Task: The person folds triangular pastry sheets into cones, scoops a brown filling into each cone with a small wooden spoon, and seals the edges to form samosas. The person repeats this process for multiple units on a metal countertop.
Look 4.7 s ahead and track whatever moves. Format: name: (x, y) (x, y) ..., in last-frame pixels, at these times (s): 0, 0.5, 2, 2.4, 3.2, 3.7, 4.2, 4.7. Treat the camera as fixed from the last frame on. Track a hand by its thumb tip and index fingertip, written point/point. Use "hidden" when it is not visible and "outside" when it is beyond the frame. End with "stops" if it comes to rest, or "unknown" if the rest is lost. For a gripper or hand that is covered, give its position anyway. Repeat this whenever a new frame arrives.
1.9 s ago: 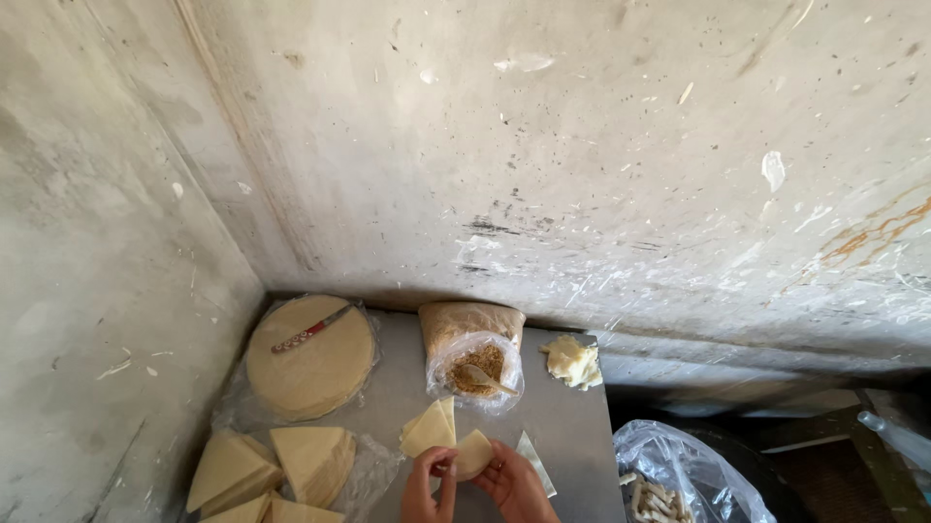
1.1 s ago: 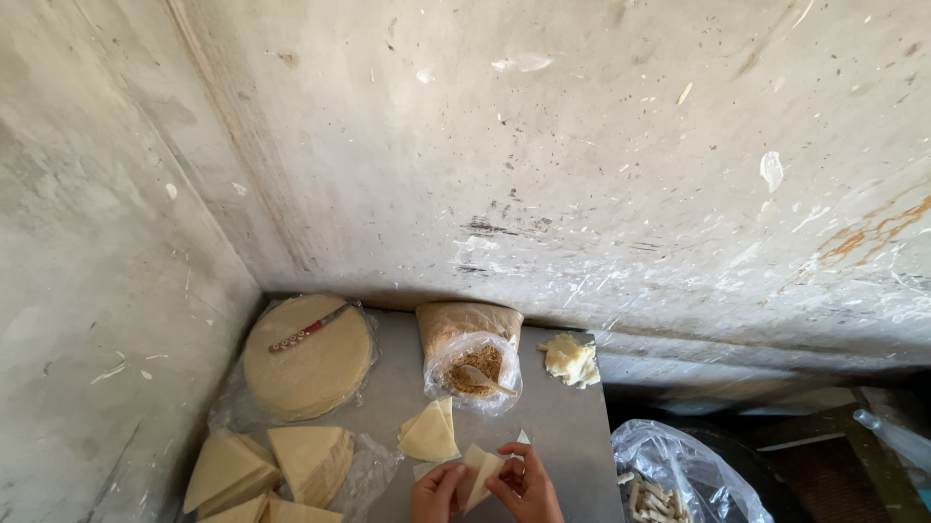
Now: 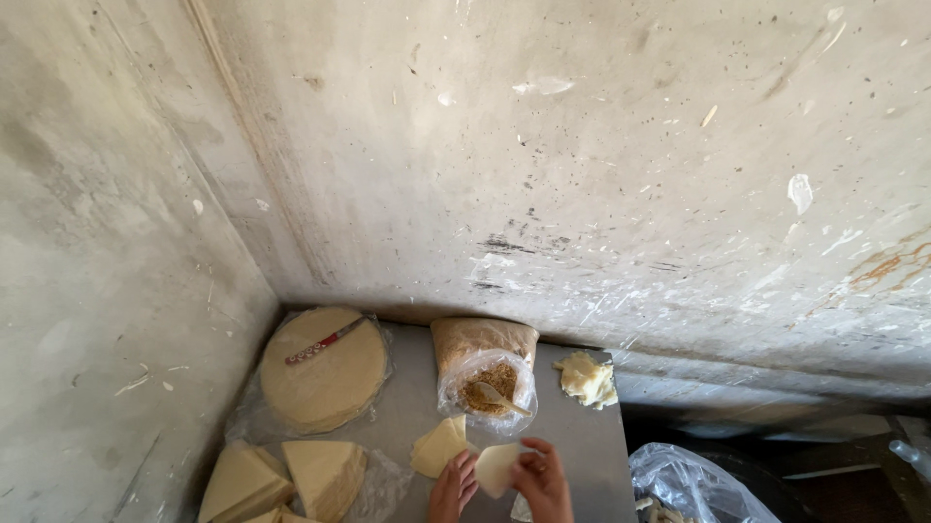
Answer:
small pale pastry piece: (499, 468) (493, 478) (483, 467) (520, 487) (529, 512) stops
left hand: (453, 456)/(469, 445) (489, 477)/(495, 462) (471, 478)/(459, 466) (505, 488)/(494, 456) (517, 503)/(511, 476) (513, 504)/(513, 483) stops
right hand: (516, 469)/(525, 443) (499, 485)/(508, 452) (489, 482)/(496, 473) (528, 496)/(526, 490) (539, 508)/(547, 500) (553, 503)/(567, 488) (599, 427)/(602, 407) (599, 430)/(592, 400)

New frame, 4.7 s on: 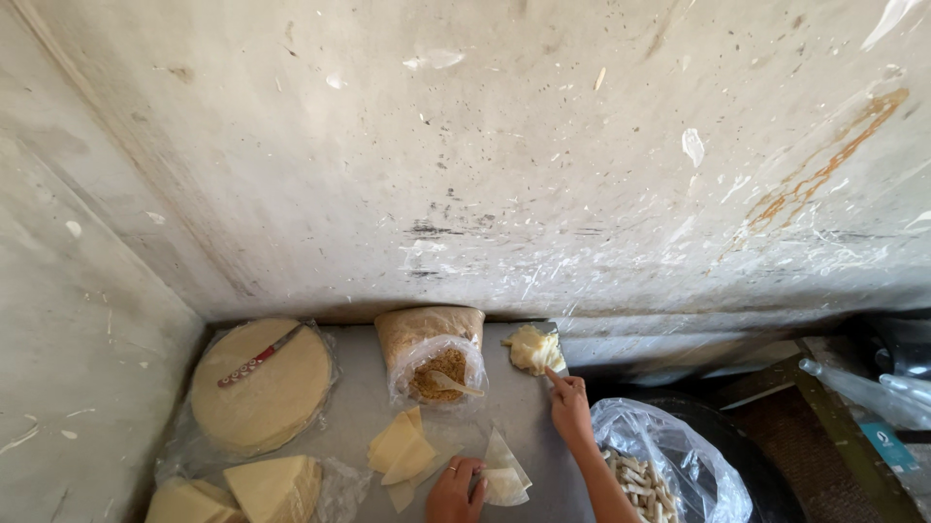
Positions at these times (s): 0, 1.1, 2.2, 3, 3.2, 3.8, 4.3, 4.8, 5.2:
right hand: (557, 393)/(547, 366) (536, 428)/(522, 411) (548, 440)/(500, 420) (536, 454)/(498, 435) (538, 458)/(512, 451) (533, 443)/(502, 428) (532, 459)/(493, 436) (492, 415)/(495, 399) (476, 396)/(474, 390)

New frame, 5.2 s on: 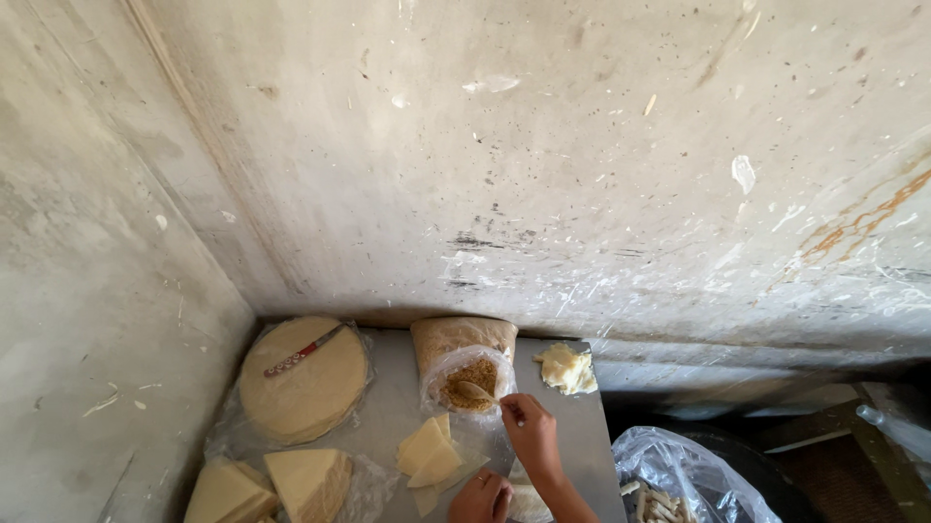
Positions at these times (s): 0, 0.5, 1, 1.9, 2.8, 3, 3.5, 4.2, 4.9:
small wooden spoon: (479, 394) (482, 394) (523, 451) (540, 495) (477, 396) stops
left hand: (503, 492)/(503, 492) (502, 495)/(510, 492) (500, 501)/(493, 481) (506, 495)/(497, 488) (503, 499)/(497, 492) (506, 505)/(499, 487) (510, 516)/(506, 486) (510, 500)/(508, 496) (510, 493)/(510, 487)
right hand: (503, 407)/(502, 401) (510, 408)/(506, 404) (566, 464)/(560, 458) (579, 504)/(582, 501) (534, 428)/(537, 401) (549, 474)/(554, 469) (545, 498)/(554, 473) (538, 522)/(545, 476) (532, 494)/(534, 472)

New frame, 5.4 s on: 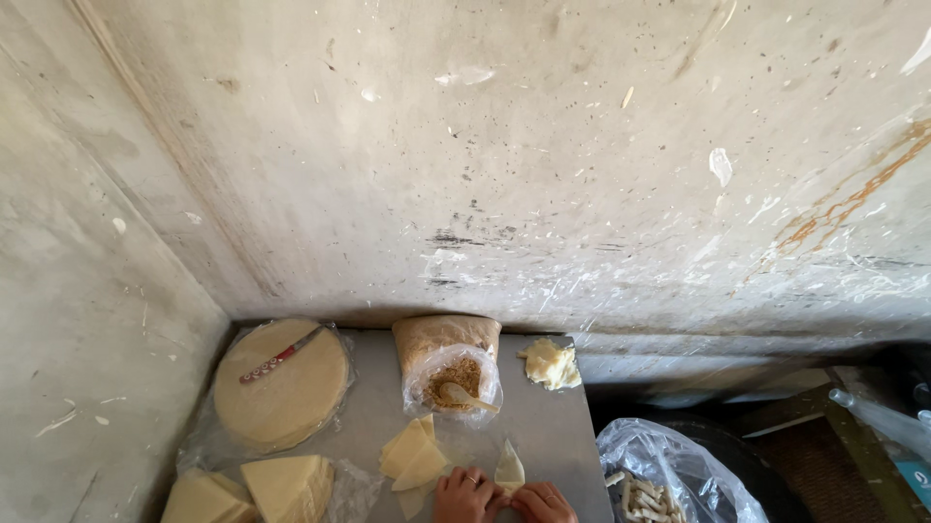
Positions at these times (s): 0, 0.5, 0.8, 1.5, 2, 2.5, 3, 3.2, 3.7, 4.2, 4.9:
translucent triangular pastry wrapper: (509, 471) (508, 479) (506, 480) (504, 458) (504, 440) hidden hidden hidden hidden hidden hidden
thin triangular pastry wrapper: hidden hidden hidden hidden hidden (423, 453) (421, 455) (446, 461) (504, 448) (487, 476) (514, 490)
small pale pastry piece: hidden hidden hidden hidden hidden hidden hidden (447, 460) (507, 455) (513, 477) (555, 495)
left hand: (509, 499)/(494, 488) (503, 484)/(495, 477) (505, 486)/(493, 479) (464, 464)/(450, 444) (432, 462)/(420, 449) (437, 483)/(422, 444) (413, 453)/(412, 446) (432, 467)/(434, 460) (405, 457)/(392, 441) (491, 464)/(498, 458) (507, 485)/(504, 460)
right hand: (515, 496)/(520, 489) (524, 489)/(520, 481) (520, 482)/(518, 474) (533, 473)/(515, 435) (517, 450)/(509, 421) (650, 503)/(650, 491) (516, 470)/(511, 456) (479, 465)/(461, 468) (532, 441)/(515, 437) (526, 450)/(500, 457) (556, 489)/(558, 472)

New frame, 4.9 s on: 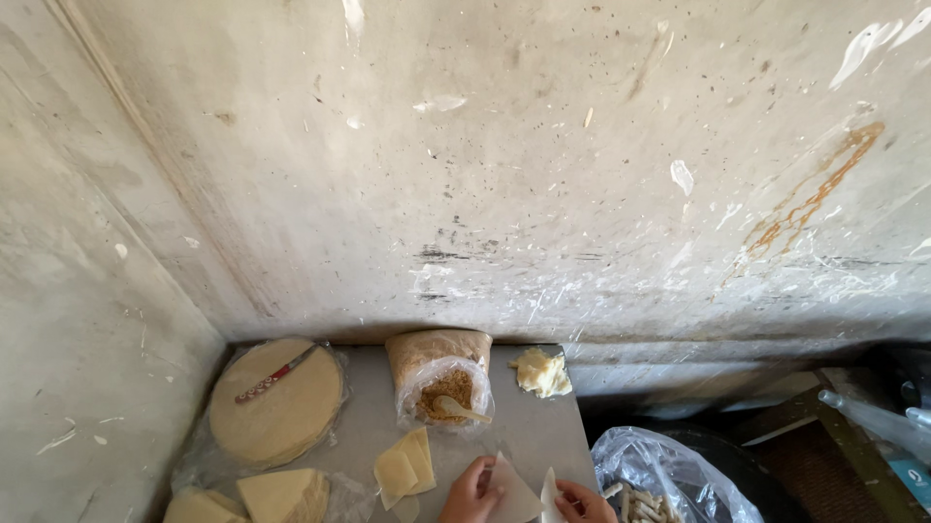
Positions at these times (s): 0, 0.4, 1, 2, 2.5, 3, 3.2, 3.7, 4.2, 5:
small pale pastry piece: (550, 497) (534, 484) (512, 499) (507, 511) (508, 513) (520, 513) stops
left hand: (502, 487)/(499, 463) (494, 477)/(491, 460) (505, 499)/(499, 474) (494, 510)/(484, 490) (499, 507)/(486, 496) (502, 501)/(488, 473) (507, 501)/(492, 476) (507, 510)/(497, 489) (507, 503)/(496, 482) (507, 506)/(492, 493)
right hand: (550, 490)/(553, 473) (545, 497)/(547, 464) (529, 495)/(524, 482) (520, 497)/(526, 486) (518, 499)/(524, 494) (535, 496)/(531, 485) (576, 442)/(574, 420) (578, 428)/(576, 390) (567, 426)/(554, 415) (553, 474)/(509, 454)

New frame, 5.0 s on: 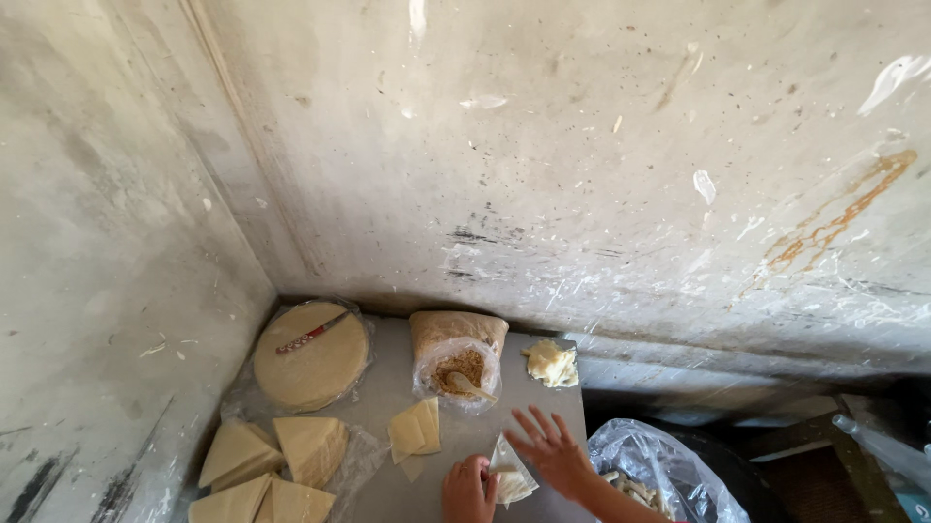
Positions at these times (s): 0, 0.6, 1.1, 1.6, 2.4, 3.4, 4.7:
right hand: (545, 455)/(506, 430) (537, 462)/(504, 439) (535, 446)/(503, 426) (540, 452)/(507, 428) (538, 475)/(501, 449) (542, 480)/(505, 454) (482, 390)/(481, 388)

